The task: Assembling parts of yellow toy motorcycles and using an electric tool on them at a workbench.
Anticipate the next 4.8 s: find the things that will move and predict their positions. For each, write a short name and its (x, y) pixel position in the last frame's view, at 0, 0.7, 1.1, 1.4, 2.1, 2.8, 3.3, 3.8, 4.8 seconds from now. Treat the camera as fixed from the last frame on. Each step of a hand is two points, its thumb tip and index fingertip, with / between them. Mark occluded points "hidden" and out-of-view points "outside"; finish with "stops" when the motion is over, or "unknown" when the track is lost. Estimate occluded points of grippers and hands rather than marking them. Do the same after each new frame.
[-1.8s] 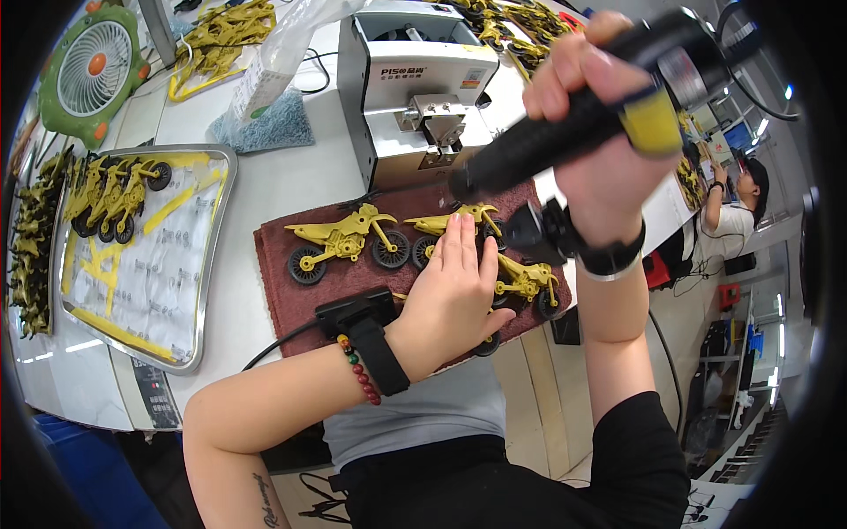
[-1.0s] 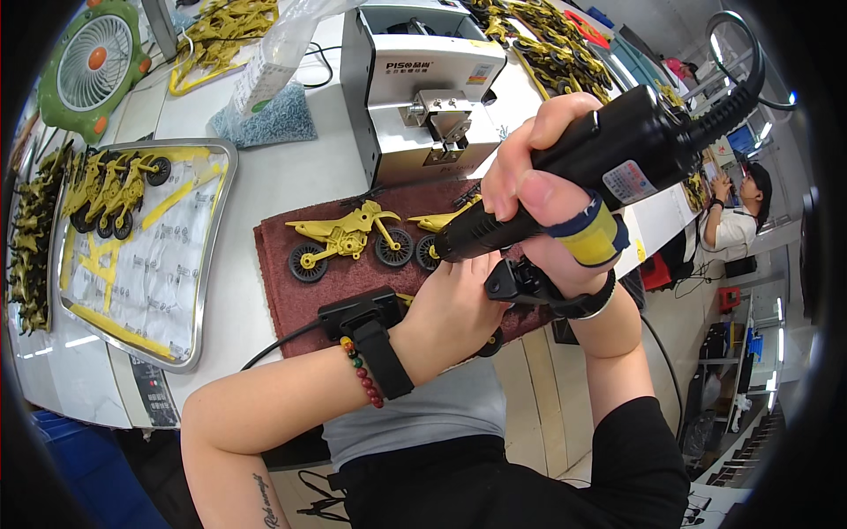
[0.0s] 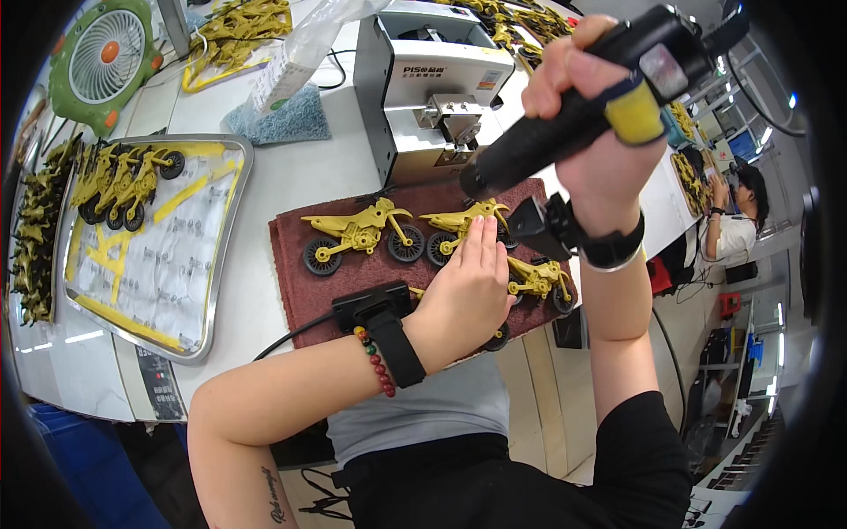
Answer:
black electric screwdriver: (589, 108) (570, 130) (589, 75) (603, 94) (603, 132) (656, 237) (639, 318) (632, 330) (633, 356)
left hand: (507, 296)/(496, 246) (496, 309)/(490, 255) (509, 302)/(499, 246) (509, 302)/(498, 245) (508, 300)/(496, 249) (418, 213)/(437, 205) (402, 219)/(418, 208) (417, 233)/(442, 224) (483, 391)/(480, 383)
right hand: (585, 60)/(577, 34) (568, 88)/(564, 69) (606, 20)/(613, 8) (639, 47)/(640, 29) (647, 85)/(630, 54) (717, 242)/(720, 200) (686, 320)/(690, 295) (674, 327)/(677, 305) (710, 335)/(705, 305)

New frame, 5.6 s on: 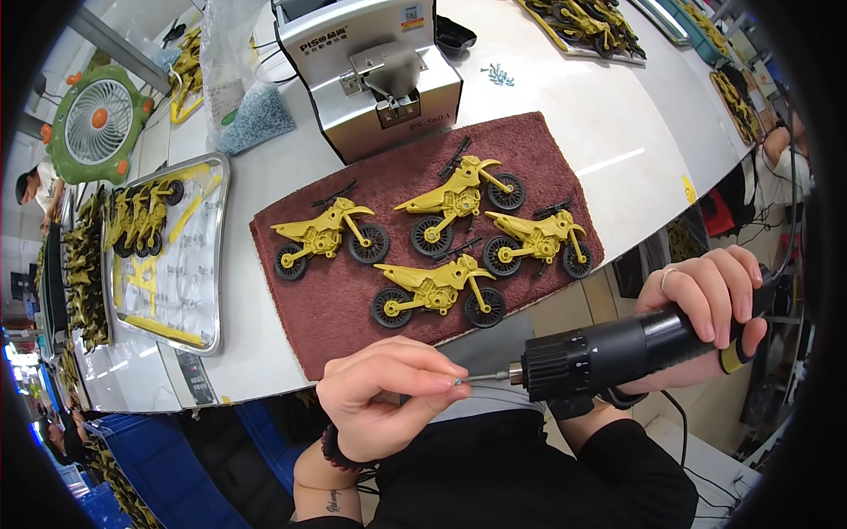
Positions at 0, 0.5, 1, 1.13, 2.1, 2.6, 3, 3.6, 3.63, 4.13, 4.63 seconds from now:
black electric screwdriver: (642, 344) (645, 341) (632, 343) (628, 340) (690, 214) (479, 79) (451, 80) (422, 78) (427, 80) (683, 257) (650, 193)
yellow toy motorcycle: (324, 238) (324, 238) (324, 238) (324, 238) (324, 238) (324, 238) (324, 238) (324, 238) (324, 238) (324, 238) (313, 257)
left hand: (460, 385)/(447, 381) (468, 378)/(450, 382) (474, 374)/(467, 372) (478, 381)/(466, 361) (504, 317)/(501, 220) (514, 314)/(510, 245) (518, 313)/(517, 232) (509, 312)/(510, 229) (507, 312)/(508, 230) (495, 335)/(496, 221) (309, 289)/(303, 232)

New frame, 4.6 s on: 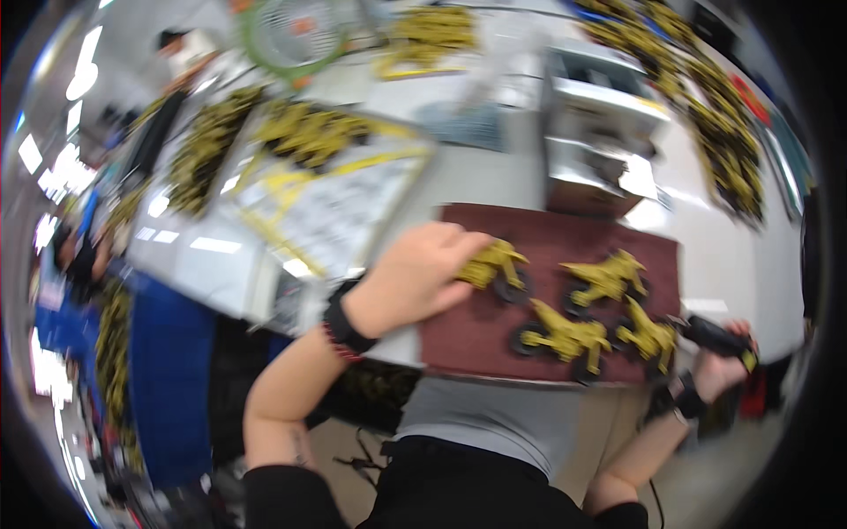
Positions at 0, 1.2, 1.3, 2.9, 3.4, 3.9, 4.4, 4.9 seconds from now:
black electric screwdriver: (717, 339) (720, 323) (720, 322) hidden hidden (721, 321) (706, 330) (705, 340)
yellow toy motorcycle: (483, 264) (232, 271) (232, 272) (205, 264) (159, 250) (111, 237) hidden hidden
left hand: (457, 287)/(482, 241) (284, 298)/(266, 260) (286, 299)/(267, 262) (240, 270)/(228, 255) (192, 256)/(173, 251) (206, 228)/(182, 218) (346, 263)/(357, 192) (376, 229)/(371, 182)
right hand: (750, 339)/(746, 334) (748, 322)/(745, 321) (748, 322)/(745, 321) unknown

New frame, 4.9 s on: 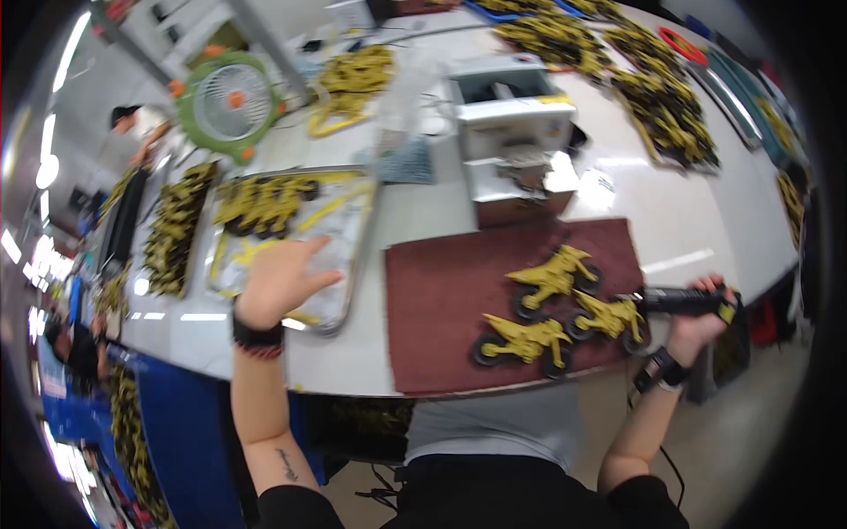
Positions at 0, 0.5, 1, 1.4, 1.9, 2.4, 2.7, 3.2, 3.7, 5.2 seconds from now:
black electric screwdriver: (686, 302) (682, 306) (683, 304) (683, 305) (683, 305) (717, 250) (654, 128) (599, 138) (594, 143) (634, 318)
yellow toy motorcycle: (555, 276) (555, 276) (548, 259) (531, 250) (518, 249) stops
yellow toy motorcycle: (524, 343) (507, 336) (471, 295) stops
yellow toy motorcycle: (607, 317) (607, 317) (607, 317) (607, 317) (613, 319) (562, 322) (564, 325) (571, 315) stops
left hand: (336, 279)/(324, 236) (493, 359)/(511, 311) (529, 289)/(538, 238) (507, 269)/(525, 231) (589, 340)/(612, 305) (542, 343)/(543, 311) (547, 341)/(548, 306) (553, 339)/(546, 309) (554, 337)/(544, 312) (546, 333)/(543, 311)
right hand: (728, 289)/(721, 281) (727, 294)/(721, 284) (727, 293)/(720, 285) (728, 297)/(721, 287) (729, 295)/(721, 285) (773, 225)/(761, 204) (679, 33)/(669, 33) (616, 62)/(603, 45) (603, 80)/(597, 66) (643, 357)/(671, 308)

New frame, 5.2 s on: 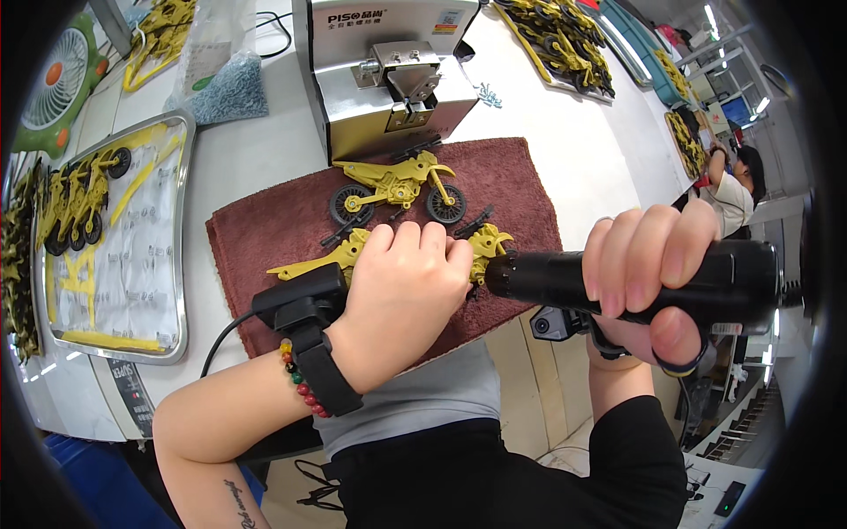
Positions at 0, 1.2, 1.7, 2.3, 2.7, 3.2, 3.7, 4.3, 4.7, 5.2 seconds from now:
black electric screwdriver: (635, 282) (598, 53) (660, 226) (644, 226) (680, 135) (570, 16) (675, 280) (662, 275) (703, 192) outside
right hand: (667, 340)/(682, 266) outside (699, 240)/(694, 181) (671, 241)/(667, 182) unknown

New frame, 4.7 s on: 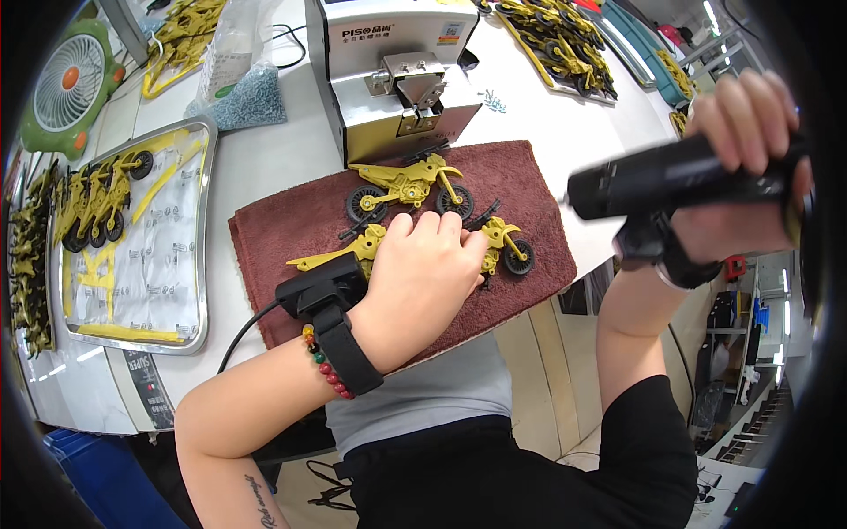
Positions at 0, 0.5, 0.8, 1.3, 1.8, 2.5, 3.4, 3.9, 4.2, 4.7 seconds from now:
black electric screwdriver: (688, 172) (501, 8) (632, 163) (605, 261) (593, 281) (511, 4) (590, 191) (638, 218) (686, 254) (618, 126)
yellow toy motorcycle: (491, 246) (473, 248) (469, 254) (469, 249) (457, 251) hidden (451, 263) (465, 256) (478, 254) (478, 254)
left hand: (469, 279)/(463, 249) (511, 312)/(517, 260) (510, 291)/(519, 244) (519, 272)/(521, 236) (531, 286)/(524, 238) unknown
right hand: (791, 213)/(775, 141) outside (719, 126)/(688, 91) (624, 316)/(643, 236) (587, 348)/(619, 262) outside (548, 204)/(563, 128) (737, 241)/(734, 161) (772, 277)/(770, 217) (588, 134)/(597, 118)

